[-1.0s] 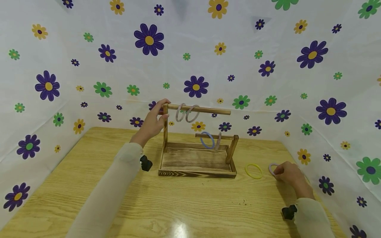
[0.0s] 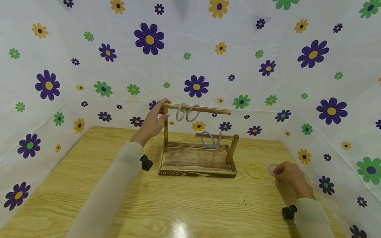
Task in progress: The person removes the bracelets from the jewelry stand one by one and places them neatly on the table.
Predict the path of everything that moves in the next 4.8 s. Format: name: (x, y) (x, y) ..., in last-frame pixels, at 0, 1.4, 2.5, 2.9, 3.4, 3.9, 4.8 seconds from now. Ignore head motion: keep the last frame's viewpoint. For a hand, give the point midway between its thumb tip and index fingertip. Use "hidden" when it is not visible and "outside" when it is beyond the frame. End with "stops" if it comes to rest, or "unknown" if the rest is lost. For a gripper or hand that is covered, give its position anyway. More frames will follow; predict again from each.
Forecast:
right hand: (273, 173) (241, 135) (212, 126) (205, 125) (197, 123) (193, 121) (188, 121)

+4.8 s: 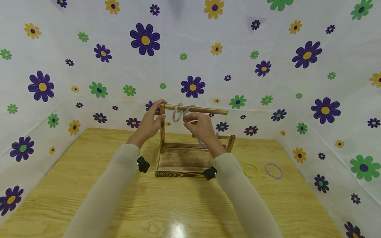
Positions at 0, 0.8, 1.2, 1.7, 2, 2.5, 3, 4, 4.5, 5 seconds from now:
brown bracelet: (189, 114) (190, 114) (191, 114) (194, 114) (197, 114) (202, 114) (206, 114) (214, 116) (219, 117) (225, 118)
right hand: (185, 121) (188, 122) (189, 122) (192, 121) (196, 121) (200, 121) (205, 122) (212, 122) (217, 123) (222, 124)

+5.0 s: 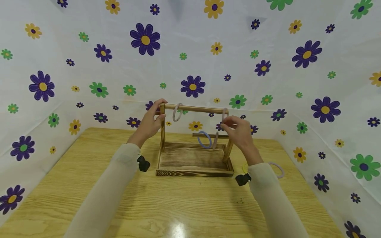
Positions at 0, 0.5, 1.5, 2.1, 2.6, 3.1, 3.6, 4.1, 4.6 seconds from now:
brown bracelet: (225, 117) (233, 119) (246, 132) (253, 147) (261, 156) (268, 168) (277, 180) (278, 186) (279, 186)
right hand: (222, 124) (230, 124) (245, 136) (251, 150) (258, 161) (266, 173) (273, 182) (275, 187) (275, 188)

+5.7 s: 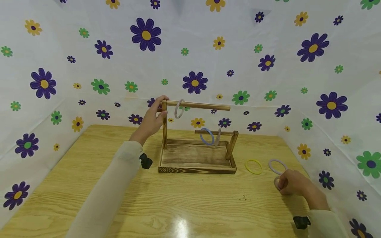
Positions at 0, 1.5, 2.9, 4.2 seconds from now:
right hand: (279, 188) (222, 130) (186, 117) (178, 114)

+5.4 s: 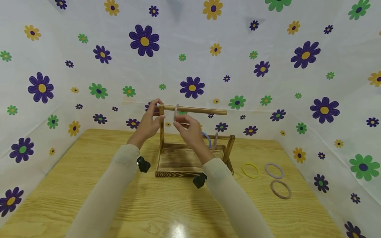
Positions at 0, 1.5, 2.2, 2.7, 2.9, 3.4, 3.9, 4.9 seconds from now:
pale pinkish-gray bracelet: (176, 114) (192, 115) (210, 116) (223, 116) (227, 116) (237, 120) (246, 130) (245, 163)
right hand: (176, 121) (194, 119) (210, 120) (223, 119) (227, 119) (237, 123) (246, 134) (245, 166)

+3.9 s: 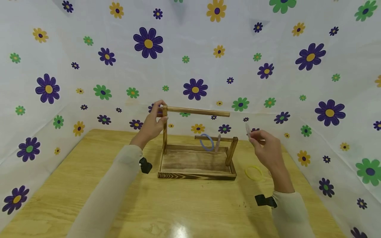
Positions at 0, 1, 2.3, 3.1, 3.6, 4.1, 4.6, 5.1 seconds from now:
pale pinkish-gray bracelet: (249, 132) (248, 166) (252, 189) (254, 192) stops
right hand: (249, 137) (248, 168) (251, 192) (253, 197) stops

